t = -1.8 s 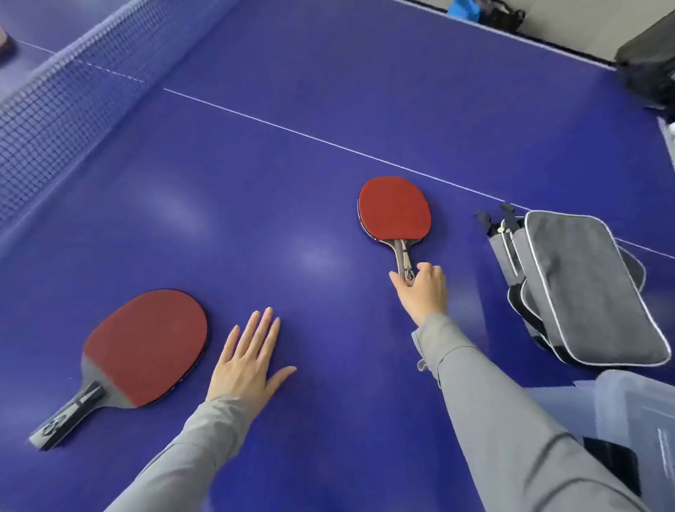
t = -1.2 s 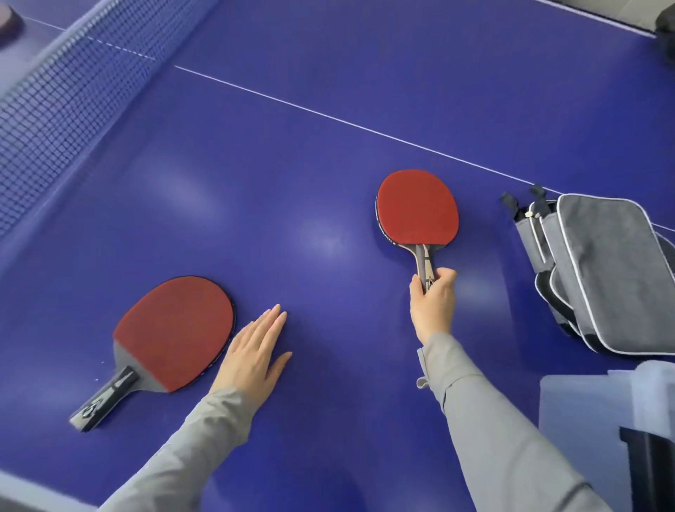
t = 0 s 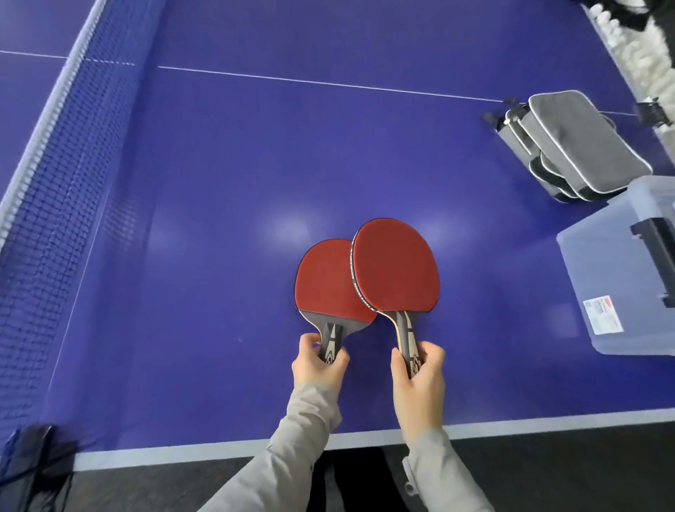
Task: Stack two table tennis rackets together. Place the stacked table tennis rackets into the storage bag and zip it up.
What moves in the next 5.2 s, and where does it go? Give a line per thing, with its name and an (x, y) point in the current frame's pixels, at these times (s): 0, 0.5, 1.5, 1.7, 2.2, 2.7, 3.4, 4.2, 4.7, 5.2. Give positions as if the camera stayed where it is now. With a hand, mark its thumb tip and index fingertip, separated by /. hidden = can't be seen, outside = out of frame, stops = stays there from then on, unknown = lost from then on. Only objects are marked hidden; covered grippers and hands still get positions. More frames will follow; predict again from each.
red table tennis racket: (395, 276) (368, 281) (349, 275) (331, 277) (161, 291) (160, 293) (154, 292) stops
red table tennis racket: (332, 289) (325, 294) (309, 296) (290, 301) (105, 322) (107, 326) (151, 335) stops
left hand: (342, 349)/(327, 343) (357, 374)/(345, 347) (352, 336)/(346, 353) (326, 340)/(319, 353) (144, 364)/(150, 373) (134, 369)/(127, 363) (174, 378)/(146, 367) (506, 341)/(475, 284) outside outside/(656, 161)
right hand: (395, 350)/(411, 349) (364, 351)/(380, 348) (379, 363)/(396, 328) (375, 368)/(394, 329) (375, 369)/(393, 331) (375, 369)/(392, 329) (380, 366)/(399, 326) (600, 374)/(621, 333) outside outside

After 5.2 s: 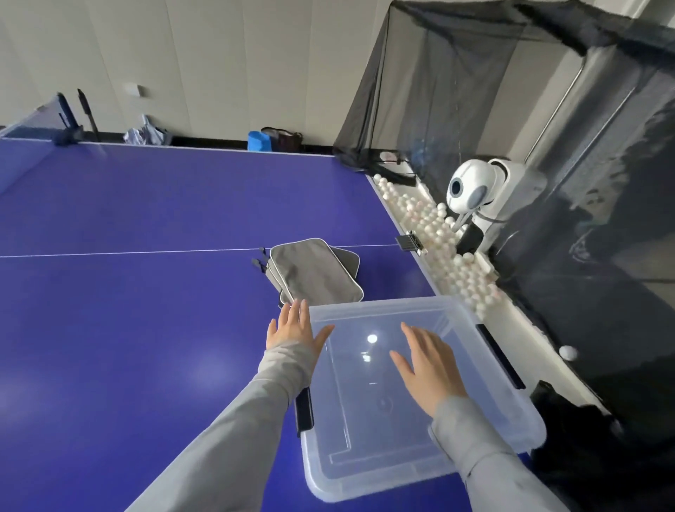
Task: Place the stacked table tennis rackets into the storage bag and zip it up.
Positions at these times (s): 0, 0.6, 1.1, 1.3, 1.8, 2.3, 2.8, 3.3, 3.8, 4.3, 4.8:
gray zippered racket bag: (314, 272) (314, 272) (312, 275) (314, 265) (256, 253) (4, 363) outside outside outside outside outside
left hand: (329, 322)/(300, 296) (323, 311)/(300, 315) (322, 312)/(298, 315) (321, 311)/(298, 314) (191, 276)/(208, 282) outside outside outside outside outside outside
right hand: (395, 347)/(404, 320) (344, 274)/(358, 275) (334, 268)/(351, 269) (336, 254)/(350, 255) (295, 248)/(307, 250) (65, 330)/(89, 300) outside outside outside (40, 351)/(28, 358) (25, 417)/outside

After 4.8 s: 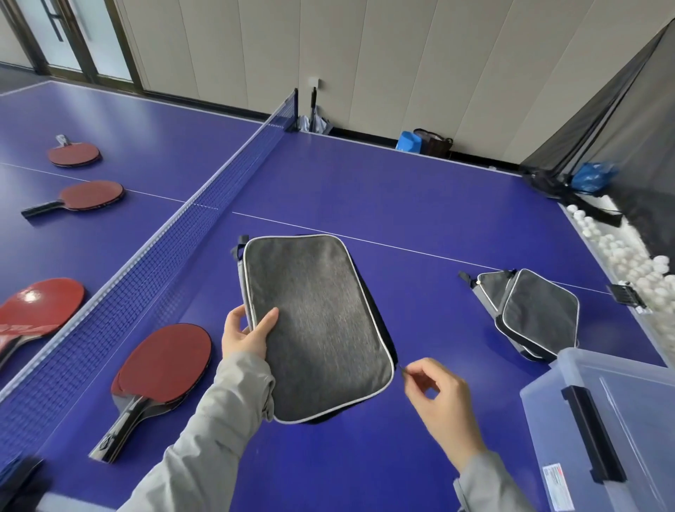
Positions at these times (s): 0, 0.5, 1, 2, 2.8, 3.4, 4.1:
gray zippered racket bag: (314, 327) (315, 326) (321, 335) (390, 371) (354, 416) (335, 413) (334, 413)
left hand: (277, 307)/(256, 304) (282, 320)/(259, 333) (288, 331)/(266, 344) (397, 396)/(385, 352) (265, 423)/(263, 394) (249, 415)/(228, 386) (142, 437)/(119, 430)
right hand: (407, 379)/(408, 384) (353, 423)/(352, 432) (393, 392)/(389, 409) (387, 410)/(396, 381) (444, 461)/(439, 426) (423, 469)/(436, 447) (419, 471)/(437, 446)

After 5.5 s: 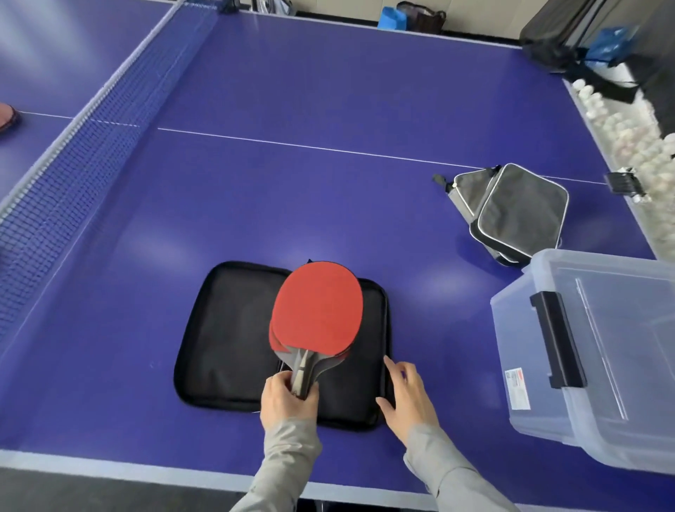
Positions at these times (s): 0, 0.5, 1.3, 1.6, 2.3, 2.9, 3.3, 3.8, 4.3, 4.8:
red table tennis racket: (316, 315) (343, 325) (345, 325) (345, 325) hidden hidden hidden hidden hidden hidden
red table tennis racket: (277, 341) (305, 348) (308, 346) (308, 346) hidden hidden hidden hidden hidden hidden
gray zippered racket bag: (276, 346) (276, 346) (276, 346) (285, 343) (332, 334) (345, 347) (352, 350) (358, 348) (330, 304) (301, 300)
left hand: (315, 381)/(295, 376) (344, 387)/(323, 382) (200, 365)/(167, 371) (190, 378)/(180, 374) (357, 439)/(359, 390) (314, 327)/(291, 320) (330, 333)/(315, 333) (336, 333)/(315, 314) (310, 300)/(278, 316) (281, 297)/(251, 312)
right hand: (378, 391)/(388, 351) (378, 391)/(387, 352) (374, 403)/(388, 362) (374, 404)/(388, 366) (361, 327)/(367, 337) (382, 352)/(399, 327) (392, 354)/(397, 328) (400, 348)/(411, 323) (334, 380)/(355, 381) (359, 367)/(363, 387)

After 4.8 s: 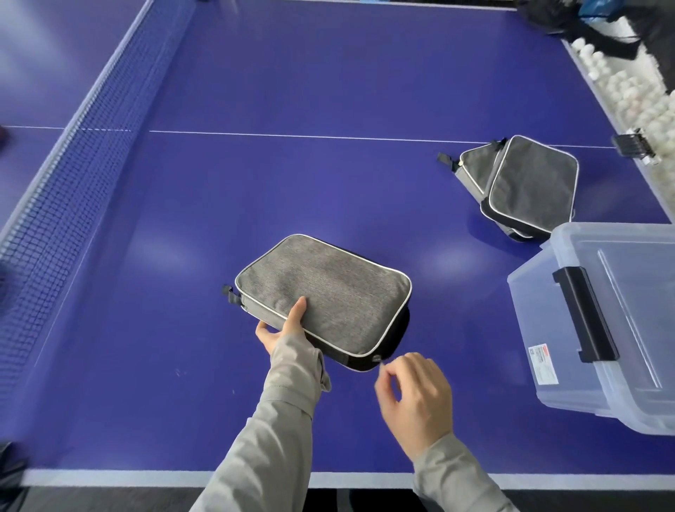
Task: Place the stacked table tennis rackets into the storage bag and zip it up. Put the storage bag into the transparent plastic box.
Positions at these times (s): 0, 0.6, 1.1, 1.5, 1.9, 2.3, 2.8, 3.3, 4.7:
gray zippered racket bag: (324, 298) (333, 314) (322, 312) (294, 360) (246, 372) (188, 375) (104, 365) (111, 363) hidden
left hand: (303, 296)/(273, 313) (308, 312)/(279, 305) (290, 320)/(271, 289) (262, 363)/(261, 303) (243, 366)/(255, 303) (164, 369)/(165, 315) (68, 355)/(66, 329) (75, 354)/(61, 340) (616, 387)/(571, 327)
right hand: (391, 360)/(397, 380) (428, 324)/(430, 327) (403, 310)/(398, 306) (382, 268)/(376, 264) (295, 280)/(283, 280) (274, 296)/(273, 273) (308, 386)/(324, 341) (309, 398)/(325, 345) outside

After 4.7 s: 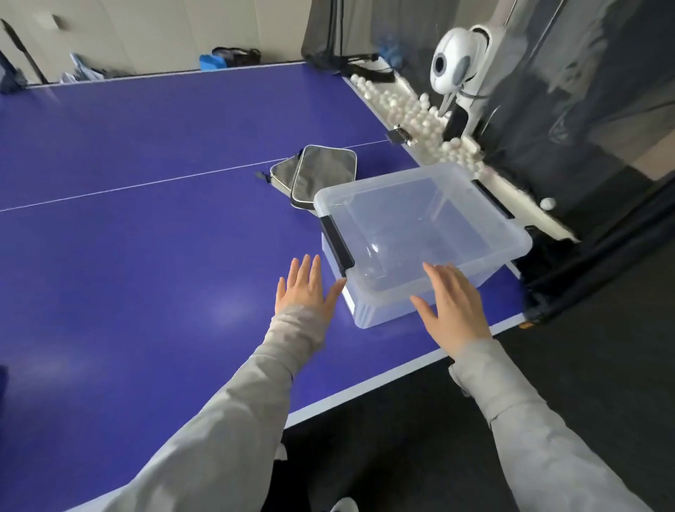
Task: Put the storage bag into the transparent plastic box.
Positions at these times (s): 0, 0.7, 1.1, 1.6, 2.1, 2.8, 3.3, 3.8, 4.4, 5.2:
transparent plastic box lid: (422, 224) (401, 267) (395, 271) (379, 278) (372, 279) (368, 261) (298, 222) (207, 217) (221, 249) (217, 247)
left hand: (339, 279)/(313, 253) (354, 235)/(331, 235) (356, 244)/(346, 234) (357, 242)/(343, 238) (347, 244)/(304, 235) (368, 251)/(331, 243) (289, 218)/(236, 219) (120, 212)/(78, 217) (140, 239)/(110, 243) (144, 258)/(108, 250)
right hand: (416, 298)/(428, 265) (482, 199)/(496, 188) (472, 203)/(473, 202) (475, 201)/(475, 202) (481, 202)/(479, 186) (482, 201)/(486, 180) (397, 166)/(408, 156) (254, 181)/(273, 165) (241, 214)/(262, 201) (250, 233)/(267, 215)

